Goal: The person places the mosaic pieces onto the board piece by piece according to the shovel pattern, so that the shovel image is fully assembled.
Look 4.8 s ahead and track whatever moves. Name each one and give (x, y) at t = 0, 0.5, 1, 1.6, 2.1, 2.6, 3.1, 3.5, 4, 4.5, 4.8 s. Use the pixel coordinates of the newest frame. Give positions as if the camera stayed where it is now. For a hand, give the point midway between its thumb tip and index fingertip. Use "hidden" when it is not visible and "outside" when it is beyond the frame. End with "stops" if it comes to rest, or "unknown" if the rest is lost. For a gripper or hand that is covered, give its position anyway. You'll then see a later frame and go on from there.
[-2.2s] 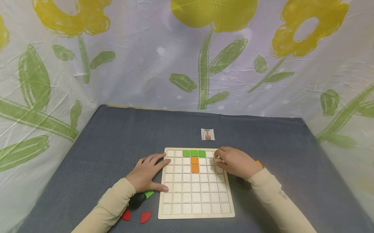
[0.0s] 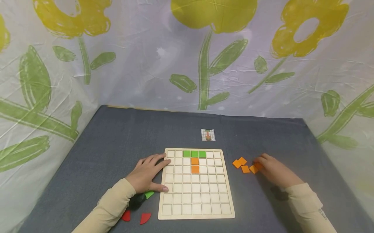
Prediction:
orange square tile: (258, 166) (259, 166) (258, 161) (249, 158) (235, 159) (219, 164) (204, 169) (196, 176) stops
right hand: (249, 165) (251, 164) (250, 162) (241, 160) (228, 162) (213, 165) (199, 170) (191, 175) (190, 177) (196, 173) (208, 171)

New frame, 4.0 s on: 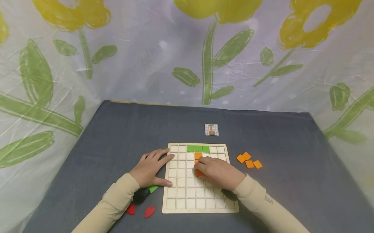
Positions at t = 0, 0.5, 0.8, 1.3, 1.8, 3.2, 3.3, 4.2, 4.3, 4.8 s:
orange square tile: (258, 164) (258, 164) (258, 164) (258, 164) (258, 164) (258, 164) (258, 164) (248, 161) (246, 160) (237, 163)
right hand: (193, 172) (199, 169) (212, 166) (242, 164) (248, 164) (248, 164) (248, 164) (240, 161) (238, 161) (230, 163)

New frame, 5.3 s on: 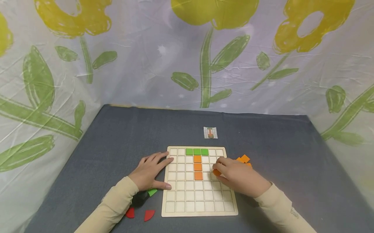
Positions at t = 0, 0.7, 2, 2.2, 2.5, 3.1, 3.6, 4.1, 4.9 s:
orange square tile: (217, 172) (194, 183) (190, 185) stops
right hand: (211, 172) (188, 182) (187, 184) (192, 181) (212, 173) (239, 165) (239, 165) (240, 165) (243, 167)

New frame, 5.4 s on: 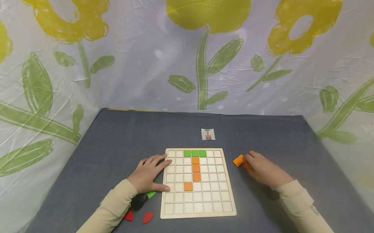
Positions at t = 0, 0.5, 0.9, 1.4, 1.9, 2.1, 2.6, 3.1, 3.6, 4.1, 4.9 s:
orange square tile: (247, 166) (233, 166) (216, 176) (205, 180) (198, 187) stops
right hand: (239, 165) (227, 165) (210, 176) (199, 180) (193, 186) (192, 187) (195, 182) (219, 170) (230, 162) (230, 161) (235, 160)

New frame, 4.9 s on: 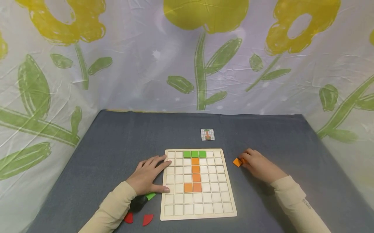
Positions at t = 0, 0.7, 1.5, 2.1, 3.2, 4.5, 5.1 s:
orange square tile: (243, 160) (240, 160) (227, 170) (213, 183) (205, 187) stops
right hand: (234, 161) (231, 162) (219, 171) (206, 182) (197, 184) (221, 165) (230, 161)

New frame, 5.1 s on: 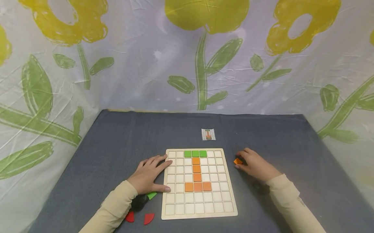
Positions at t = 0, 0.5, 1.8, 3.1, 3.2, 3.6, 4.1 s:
orange square tile: (238, 161) (237, 161) (214, 175) (198, 198) stops
right hand: (231, 161) (230, 161) (208, 175) (194, 197) (194, 197) (206, 167) (215, 165)

